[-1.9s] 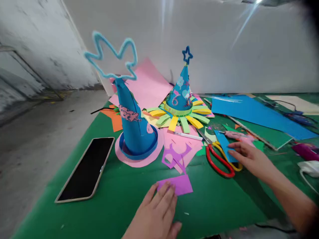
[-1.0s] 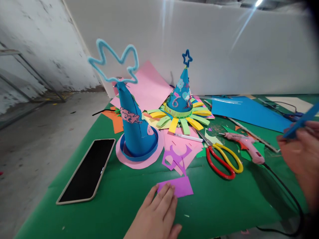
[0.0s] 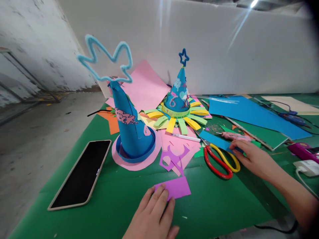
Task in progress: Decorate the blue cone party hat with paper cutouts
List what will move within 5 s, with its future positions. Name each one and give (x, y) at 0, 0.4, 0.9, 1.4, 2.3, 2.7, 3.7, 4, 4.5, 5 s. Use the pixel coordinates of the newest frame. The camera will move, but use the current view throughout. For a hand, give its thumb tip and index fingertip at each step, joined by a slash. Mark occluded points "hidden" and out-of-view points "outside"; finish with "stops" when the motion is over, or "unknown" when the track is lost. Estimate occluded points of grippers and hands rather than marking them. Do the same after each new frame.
blue paper strip: (218, 142) (221, 146) (221, 146) (220, 145) (216, 161) (219, 168) (233, 163) stops
pink hot glue gun: (238, 137) (238, 137) (240, 140) (241, 138) (243, 138) (244, 138) (244, 138) (240, 138) (263, 133) (251, 133)
pale green paper scrap: (210, 139) (210, 139) (210, 139) (210, 139) (210, 139) (208, 139) (211, 132) (205, 127) (226, 132) (218, 134)
left hand: (177, 223)/(174, 201) (177, 222)/(174, 201) (180, 217)/(176, 200) (231, 176)/(228, 163) (234, 192)/(228, 177) (242, 204)/(230, 189) (208, 135)/(207, 139) (202, 131)/(199, 128) (218, 135)/(214, 130) (238, 155)/(225, 144)
right hand: (232, 150)/(230, 150) (242, 143)/(244, 142) (241, 147)/(244, 144) (225, 152)/(224, 144) unknown

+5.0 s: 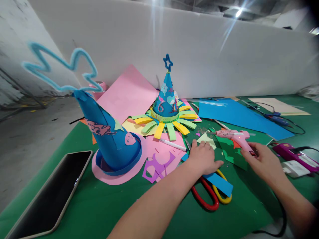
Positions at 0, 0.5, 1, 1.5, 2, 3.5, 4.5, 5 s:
blue paper strip: (214, 179) (214, 179) (214, 179) (214, 179) (214, 179) (202, 174) (201, 167) (200, 162)
pink hot glue gun: (238, 137) (237, 139) (236, 138) (232, 136) (229, 140) (227, 143) stops
white marker with blue end: (174, 145) (174, 145) (174, 145) (174, 145) (174, 145) (174, 145) (171, 145) (177, 155)
left hand: (226, 161)/(214, 149) (233, 172)/(216, 152) (232, 166)/(217, 148) (234, 163)/(217, 146) (183, 191)/(183, 178) (153, 227)/(156, 224) (156, 227)/(161, 217) (152, 217)/(160, 214)
right hand: (242, 150)/(244, 145) (241, 150)/(243, 148) (240, 149)/(241, 145) (236, 145)/(237, 142) (233, 148)/(234, 143) (212, 173)/(211, 168) (173, 149)/(174, 147) (181, 164)/(178, 167)

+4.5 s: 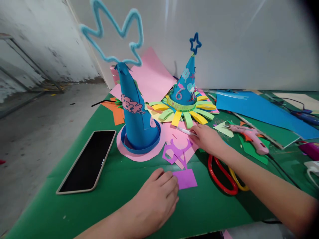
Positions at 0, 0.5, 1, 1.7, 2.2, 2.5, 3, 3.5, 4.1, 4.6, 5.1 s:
white marker with blue end: (187, 131) (198, 139) (199, 144) (189, 173) (240, 152) (223, 154) (215, 158) (203, 158) (196, 166) (200, 166) (200, 167)
left hand: (179, 197)/(182, 191) (175, 190)/(181, 188) (180, 185)/(184, 181) (176, 180)/(171, 183) (129, 180)/(122, 186) (172, 204)/(169, 206) (186, 220)/(173, 212) (187, 215)/(177, 213) (187, 213)/(178, 209) (187, 213)/(176, 209) (188, 212)/(175, 208)
right hand: (191, 135)/(190, 134) (203, 147)/(199, 150) (206, 152)/(203, 151) (196, 178)/(187, 171) (240, 160)/(228, 147) (223, 149)/(209, 140) (206, 156)/(196, 155) (197, 159)/(189, 158) (187, 169)/(185, 169) (191, 169)/(187, 167) (192, 171)/(188, 167)

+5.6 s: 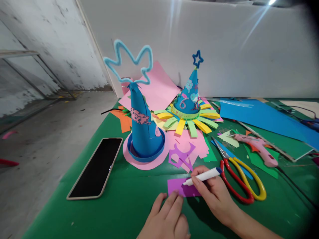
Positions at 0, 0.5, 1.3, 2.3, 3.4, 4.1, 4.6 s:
white marker with blue end: (203, 177) (202, 180) (195, 177) (194, 178) (193, 180) (194, 179) (200, 173)
right hand: (194, 177)/(192, 181) (192, 183)/(189, 181) (187, 180)/(185, 181) (186, 180)/(185, 183) (185, 183)/(184, 188) (185, 182)/(184, 186) (191, 173)/(191, 178)

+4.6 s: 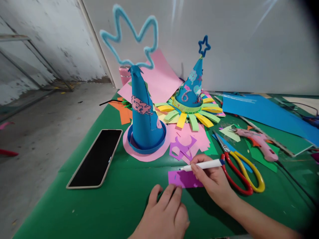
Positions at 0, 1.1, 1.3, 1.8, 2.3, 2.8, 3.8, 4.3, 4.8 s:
white marker with blue end: (202, 165) (196, 172) (196, 172) (196, 173) (196, 173) (198, 172) stops
right hand: (193, 165)/(193, 170) (186, 175)/(185, 179) (186, 176)/(184, 178) (186, 176)/(184, 179) (186, 176)/(185, 178) (186, 174)/(186, 177) (187, 174)/(187, 177) (188, 173)/(188, 178) (188, 173)/(189, 179)

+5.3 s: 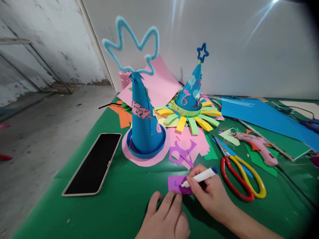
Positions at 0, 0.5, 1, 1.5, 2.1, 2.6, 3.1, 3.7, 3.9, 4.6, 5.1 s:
white marker with blue end: (200, 177) (202, 177) (204, 176) (206, 172) (198, 174) stops
left hand: (184, 217)/(180, 218) (189, 221)/(182, 218) (189, 221)/(183, 218) (188, 219)/(183, 217) (188, 220)/(182, 218) (183, 216)/(181, 218) (180, 214)/(180, 217) (185, 217)/(181, 218) (185, 217)/(182, 218) (185, 216)/(182, 218) (183, 214)/(181, 217)
right hand: (188, 178)/(190, 186) (190, 178)/(193, 185) (192, 177)/(194, 184) (194, 174)/(195, 178) (187, 177)/(187, 178) stops

